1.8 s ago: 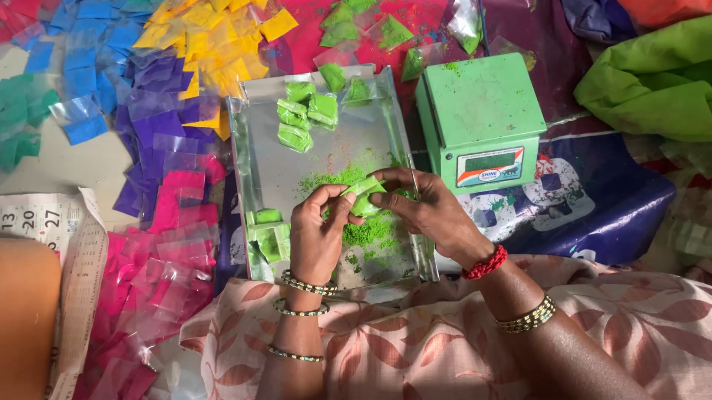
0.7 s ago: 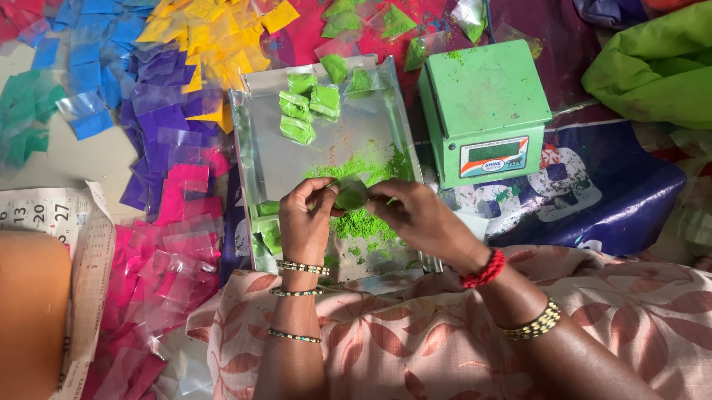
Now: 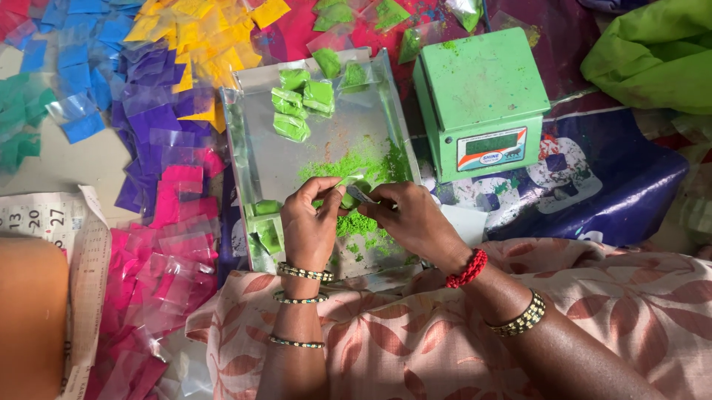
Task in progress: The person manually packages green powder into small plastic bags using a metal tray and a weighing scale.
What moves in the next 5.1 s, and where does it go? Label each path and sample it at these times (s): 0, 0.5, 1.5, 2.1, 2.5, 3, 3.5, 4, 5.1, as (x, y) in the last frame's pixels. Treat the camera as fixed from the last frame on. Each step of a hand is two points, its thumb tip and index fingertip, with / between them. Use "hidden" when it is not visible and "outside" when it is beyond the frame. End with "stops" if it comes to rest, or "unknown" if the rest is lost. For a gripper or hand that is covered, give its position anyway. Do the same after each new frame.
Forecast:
metal spoon: (365, 199) (363, 202) (390, 240) (362, 197) (361, 193) (402, 189) (408, 187) (379, 199) (374, 189)
small green powder packet: (354, 191) (354, 187) (358, 183) (352, 186) (353, 187) (357, 185) (367, 183) (361, 206) (362, 203)
left hand: (343, 189)/(342, 181) (341, 187)/(343, 182) (334, 190)/(340, 180) (339, 187)/(341, 179) (340, 187)/(342, 179) (347, 190)/(349, 181) (371, 200)/(368, 190) (351, 197)/(353, 192) (350, 204)/(353, 200)
right hand: (362, 208)/(372, 213) (360, 205)/(365, 218) (370, 198)/(358, 212) (356, 204)/(363, 208) (361, 202)/(368, 200) (372, 190)/(368, 195) (381, 188)/(382, 194) (370, 207)/(368, 192) (360, 210)/(372, 199)

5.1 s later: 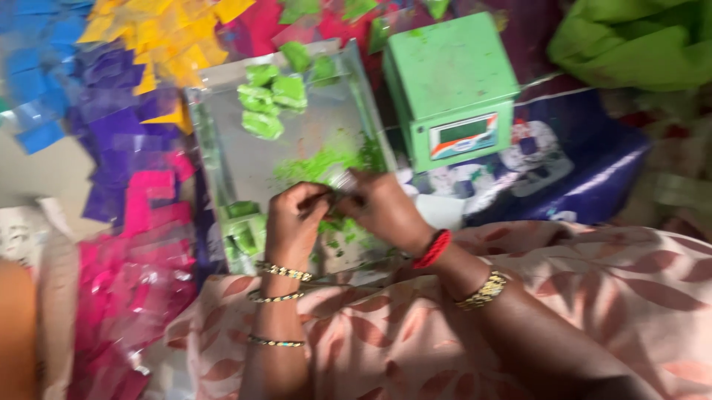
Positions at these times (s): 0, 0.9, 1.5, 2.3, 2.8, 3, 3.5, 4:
metal spoon: (348, 183) hidden hidden (384, 118) (292, 100) (293, 104) (391, 157) (429, 206)
small green powder packet: (337, 198) (316, 188) (315, 183) (279, 172) (278, 180) (278, 183) (277, 192) (277, 192)
small green powder packet: (261, 124) (261, 124) (261, 124) (261, 124) (261, 124) (265, 133) (308, 208) (348, 192)
left hand: (326, 201)/(329, 196) (303, 180)/(307, 172) (301, 175)/(304, 168) (267, 169)/(272, 162) (277, 171)/(260, 157) (283, 164)/(267, 150) (341, 178)/(342, 165) (345, 178)/(345, 178)
right hand: (336, 205)/(347, 193) outside unknown

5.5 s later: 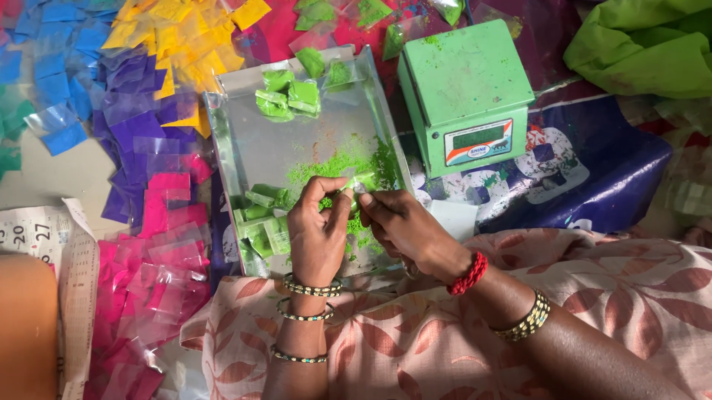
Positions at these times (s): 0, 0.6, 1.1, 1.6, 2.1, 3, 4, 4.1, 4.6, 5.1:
metal spoon: (384, 226) (391, 250) (373, 223) (362, 187) (372, 187) (370, 181) (395, 180) (400, 184) (411, 213) (405, 208)
small green powder packet: (356, 187) (361, 184) (358, 179) (358, 181) (350, 186) (354, 199) (368, 194) (374, 199) (372, 205) (368, 211)
left hand: (349, 193)/(347, 184) (349, 190)/(350, 183) (344, 190)/(344, 181) (348, 191)/(346, 184) (338, 190)/(336, 181) (355, 205)/(351, 189) (360, 201)/(359, 193) (365, 204)/(361, 199) (360, 203)/(359, 202) (358, 199)/(354, 197)
right hand: (364, 196)/(372, 229) (377, 192)/(373, 218) (365, 187)/(361, 217) (361, 193)/(370, 206) (366, 209)/(383, 212) (377, 198)/(381, 190) (378, 186)/(378, 195) (381, 183)/(382, 197) (379, 185)/(390, 199) (373, 187)/(382, 201)

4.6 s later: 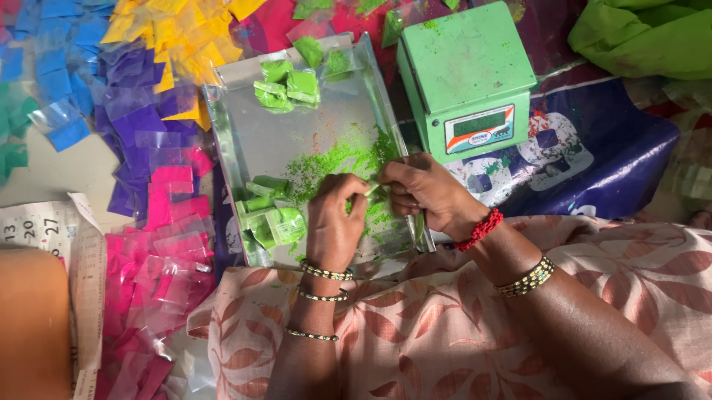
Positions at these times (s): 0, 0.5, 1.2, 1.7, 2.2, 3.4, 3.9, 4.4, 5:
metal spoon: (414, 200) (407, 195) (372, 195) (373, 180) (397, 158) hidden hidden hidden (329, 93)
small green powder packet: (373, 191) (368, 197) (352, 215) (352, 215) (357, 215) (341, 195) (345, 189) (349, 189) (288, 162)
left hand: (361, 190)/(360, 189) (359, 186)/(355, 184) (347, 198)/(347, 191) (349, 202)/(350, 199) (362, 209)/(358, 203) (336, 187)/(334, 177) (341, 181)/(340, 171) (338, 176)/(334, 173) (271, 161)/(263, 159)
right hand: (380, 172)/(392, 185) (374, 173)/(384, 188) (367, 207)/(367, 190) (363, 204)/(370, 197) (380, 167)/(376, 169) unknown

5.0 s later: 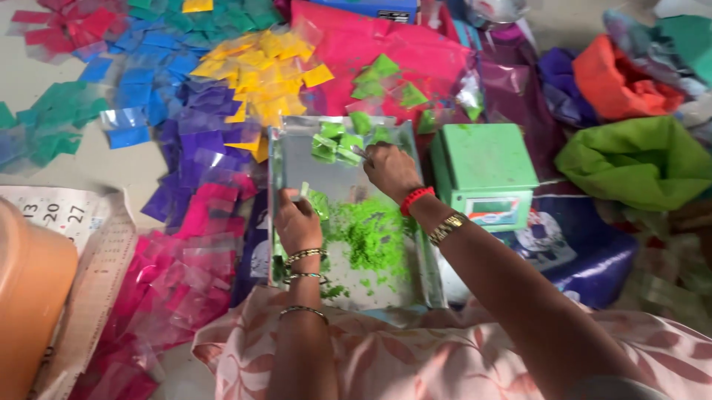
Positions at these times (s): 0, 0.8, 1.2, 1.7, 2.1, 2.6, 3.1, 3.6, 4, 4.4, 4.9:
metal spoon: (365, 156) hidden hidden (417, 229) (463, 235) (440, 232) (417, 229) (421, 250) (412, 238) (416, 254) (402, 230)
small green powder packet: (350, 148) (350, 148) (344, 147) (358, 199) (410, 222) (432, 208) (411, 207) (420, 209) stops
left hand: (304, 197)/(297, 193) (332, 198)/(324, 189) (334, 199)/(328, 190) (370, 210)/(361, 185) (399, 226)/(397, 215) (405, 225)/(405, 214) (380, 217)/(380, 213) (389, 219)/(388, 215) (392, 223)/(390, 222) (392, 225)/(389, 227) (388, 226)/(386, 228)
right hand: (367, 164)/(371, 160) (362, 152)/(363, 136) (346, 157)/(350, 140) (383, 187)/(382, 207) (424, 227)/(422, 211) (424, 218)/(420, 218) (421, 237)/(411, 244) (412, 231)/(404, 252) (411, 233)/(407, 253) (414, 234)/(408, 250) (409, 238)/(405, 242)

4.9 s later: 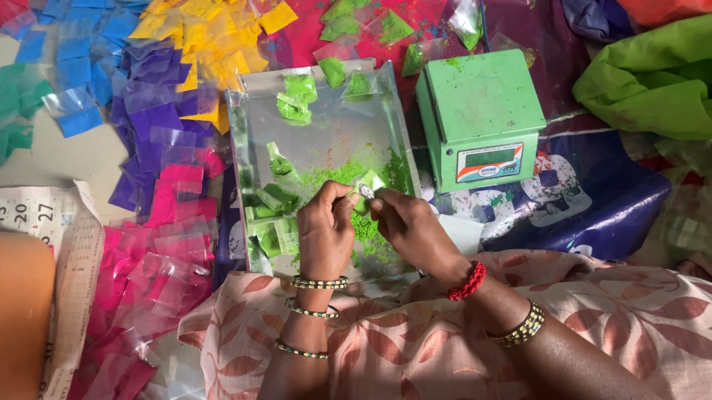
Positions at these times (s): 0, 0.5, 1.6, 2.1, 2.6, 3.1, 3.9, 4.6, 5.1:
metal spoon: (372, 198) (385, 230) (376, 192) (386, 184) (410, 191) (391, 184) (407, 195) (401, 191) (405, 202)
small green powder packet: (368, 189) (371, 187) (366, 204) (372, 210) (375, 213) (368, 201) (373, 201) (373, 199) (376, 204)
left hand: (356, 193)/(353, 196) (357, 197)/(355, 196) (360, 202)/(358, 199) (358, 203)/(361, 201) (365, 201)/(367, 198) (364, 198)/(362, 191) (374, 205)/(369, 191) (369, 206)/(364, 193) (369, 204)/(367, 197)
right hand: (379, 205)/(376, 210) (380, 203)/(377, 219) (379, 205)/(381, 196) (375, 203)/(378, 192) (391, 194)/(382, 194) (374, 200)/(378, 191) (386, 188)/(387, 202) (383, 189)/(388, 198) (384, 189)/(394, 209)

